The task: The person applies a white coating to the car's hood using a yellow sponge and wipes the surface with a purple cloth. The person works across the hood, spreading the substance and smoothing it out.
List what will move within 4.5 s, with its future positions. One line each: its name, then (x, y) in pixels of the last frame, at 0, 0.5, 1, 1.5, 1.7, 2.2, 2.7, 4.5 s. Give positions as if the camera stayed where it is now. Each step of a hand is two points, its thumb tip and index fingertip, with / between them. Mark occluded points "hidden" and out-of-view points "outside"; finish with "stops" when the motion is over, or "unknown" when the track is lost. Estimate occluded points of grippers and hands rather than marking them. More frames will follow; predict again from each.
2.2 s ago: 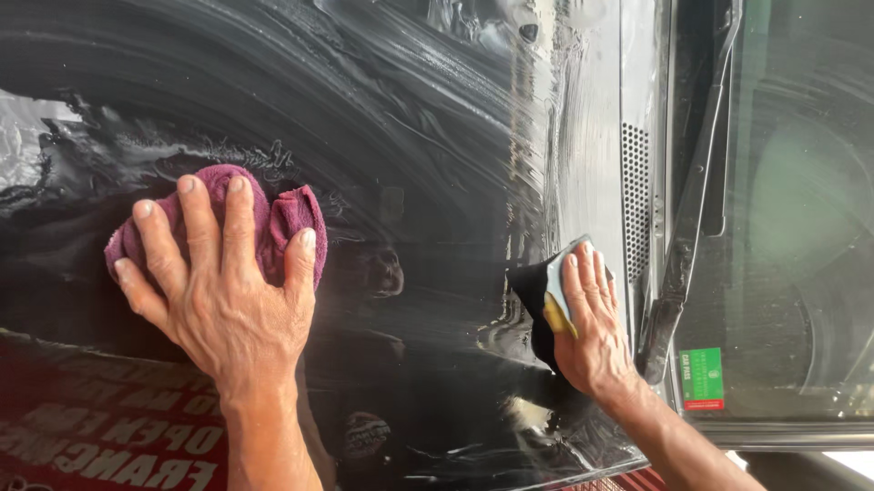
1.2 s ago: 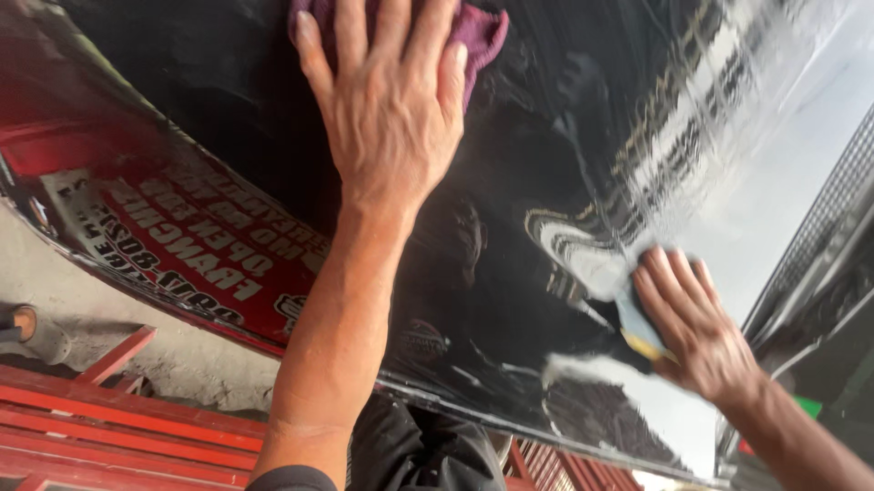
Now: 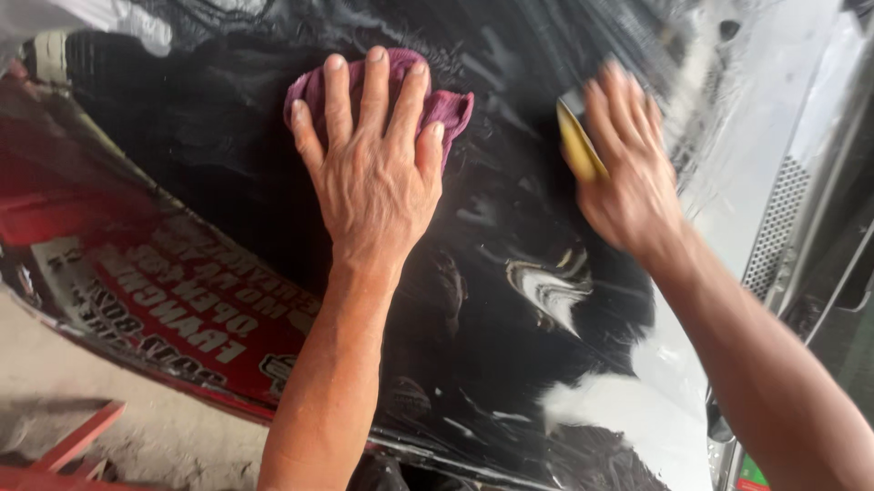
purple cloth: (378, 102) (395, 106) (698, 148) (316, 67) (109, 23) (232, 96) (228, 83) (243, 110)
yellow sponge with gray sheet: (590, 139) (705, 365) (690, 417) (682, 414) (715, 408) (715, 277) (585, 76) outside
left hand: (437, 123)/(418, 68) (486, 160)/(453, 81) (719, 197)/(744, 142) unknown
right hand: (583, 156)/(590, 104) (674, 342)/(701, 297) (682, 400)/(703, 362) (673, 401)/(687, 363) (682, 387)/(701, 350) (711, 302)/(725, 258) (560, 108)/(582, 39) outside

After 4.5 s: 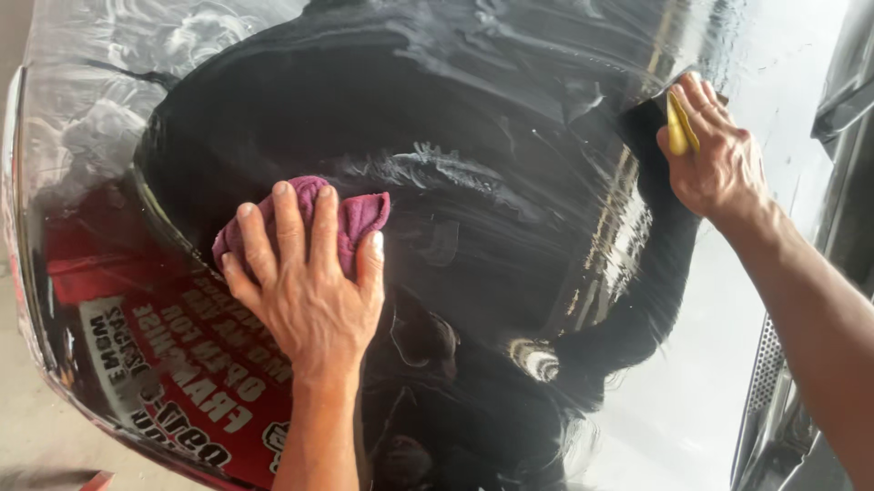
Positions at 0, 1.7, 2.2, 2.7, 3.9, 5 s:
purple cloth: (303, 229) (304, 231) (295, 234) (296, 237) (321, 241) (399, 356)
yellow sponge with gray sheet: (687, 117) (770, 54) (794, 73) hidden (760, 91) (652, 310)
left hand: (376, 232)/(328, 193) (372, 242)/(318, 206) (360, 250)/(307, 223) (335, 269)/(296, 235) (351, 257)/(328, 227) (450, 326)/(423, 296)
right hand: (653, 118)/(667, 77) (758, 89)/(768, 64) (773, 124)/(790, 97) (766, 137)/(775, 115) (741, 102)/(756, 79) (630, 337)/(677, 305)

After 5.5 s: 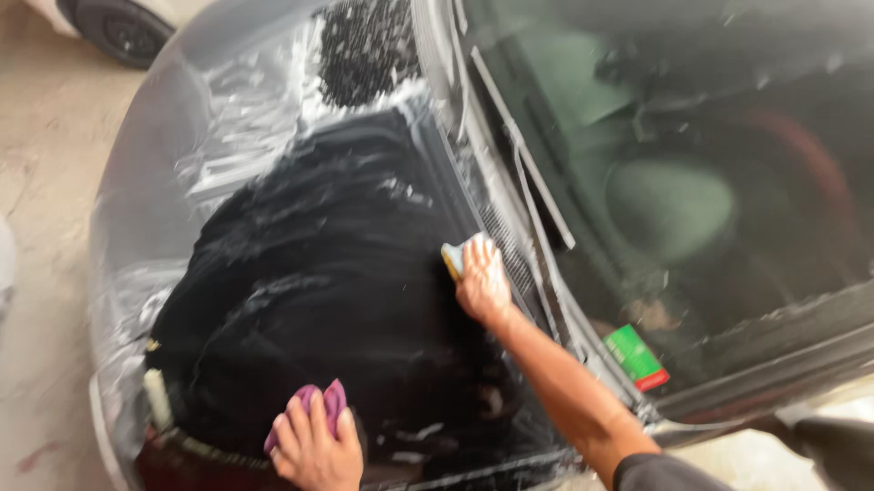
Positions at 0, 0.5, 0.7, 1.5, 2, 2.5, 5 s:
purple cloth: (309, 413) (308, 418) (310, 421) (310, 418) (309, 416) (308, 416) (362, 393)
yellow sponge with gray sheet: (462, 259) (458, 261) (480, 300) (449, 358) (512, 356) (518, 362) (474, 303)
left hand: (343, 409)/(315, 395) (344, 418)/(311, 401) (346, 419)/(313, 404) (345, 411)/(313, 395) (343, 412)/(311, 396) (343, 412)/(311, 396) (368, 395)/(350, 386)
right hand: (465, 279)/(472, 242) (456, 278)/(467, 242) (487, 334)/(491, 290) (465, 385)/(459, 347) (508, 379)/(514, 343) (515, 380)/(523, 345) (488, 327)/(493, 295)

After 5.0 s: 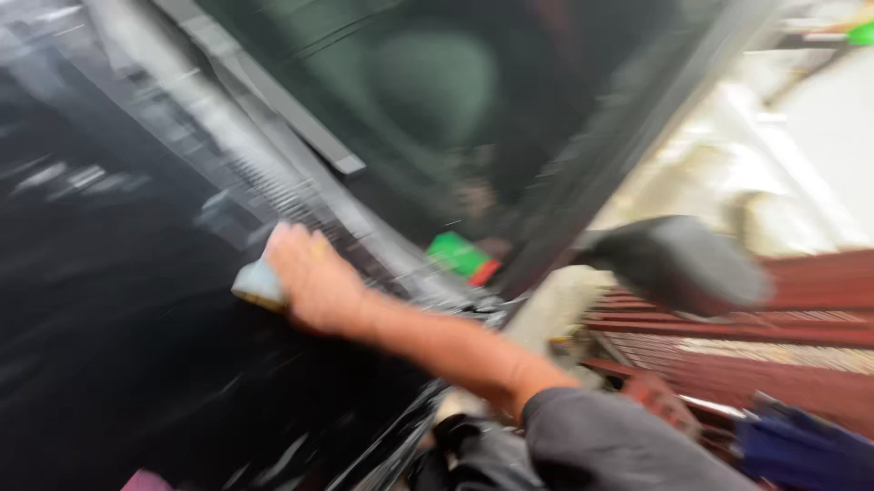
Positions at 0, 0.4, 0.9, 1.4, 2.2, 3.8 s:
purple cloth: (146, 481) outside outside outside stops
yellow sponge with gray sheet: (265, 277) (316, 281) (249, 248) (165, 133) (195, 123) hidden
left hand: (157, 480)/(123, 486) (168, 488)/outside (164, 489)/outside (167, 489)/outside outside outside
right hand: (296, 295)/(284, 257) (327, 294)/(292, 251) (275, 243)/(217, 218) (167, 148)/(156, 140) (202, 174)/(156, 164) (196, 141)/(195, 138)

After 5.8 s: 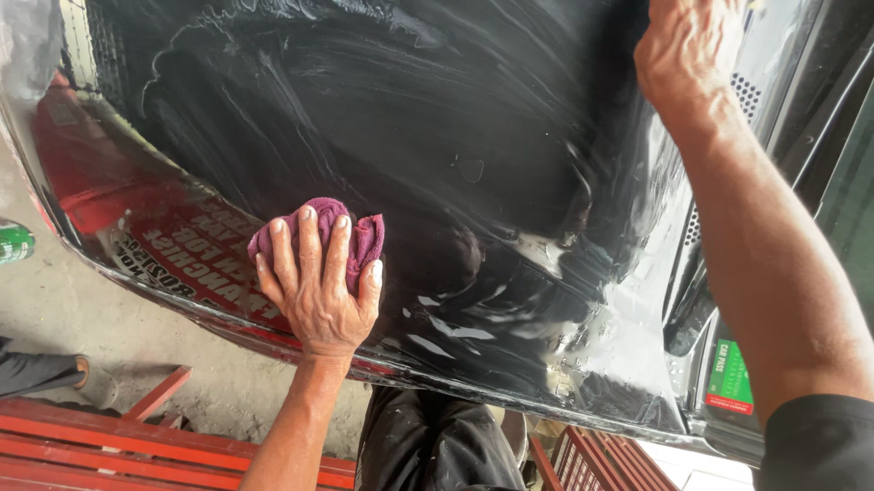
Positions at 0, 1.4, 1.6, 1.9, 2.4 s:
yellow sponge with gray sheet: (748, 7) hidden hidden outside outside

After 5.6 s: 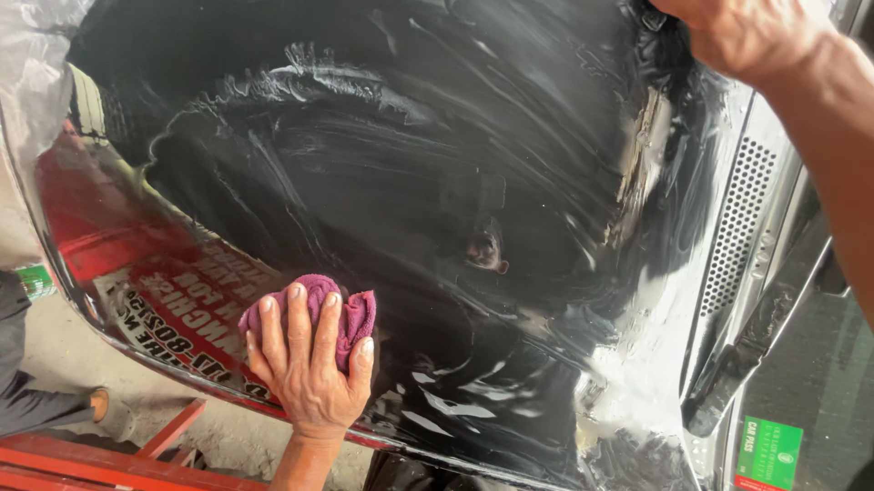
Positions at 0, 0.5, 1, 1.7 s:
purple cloth: (310, 315) (313, 316) (314, 311) (309, 291)
left hand: (367, 338)/(333, 297) (368, 337)/(334, 296) (372, 331)/(338, 288) (370, 304)/(328, 264)

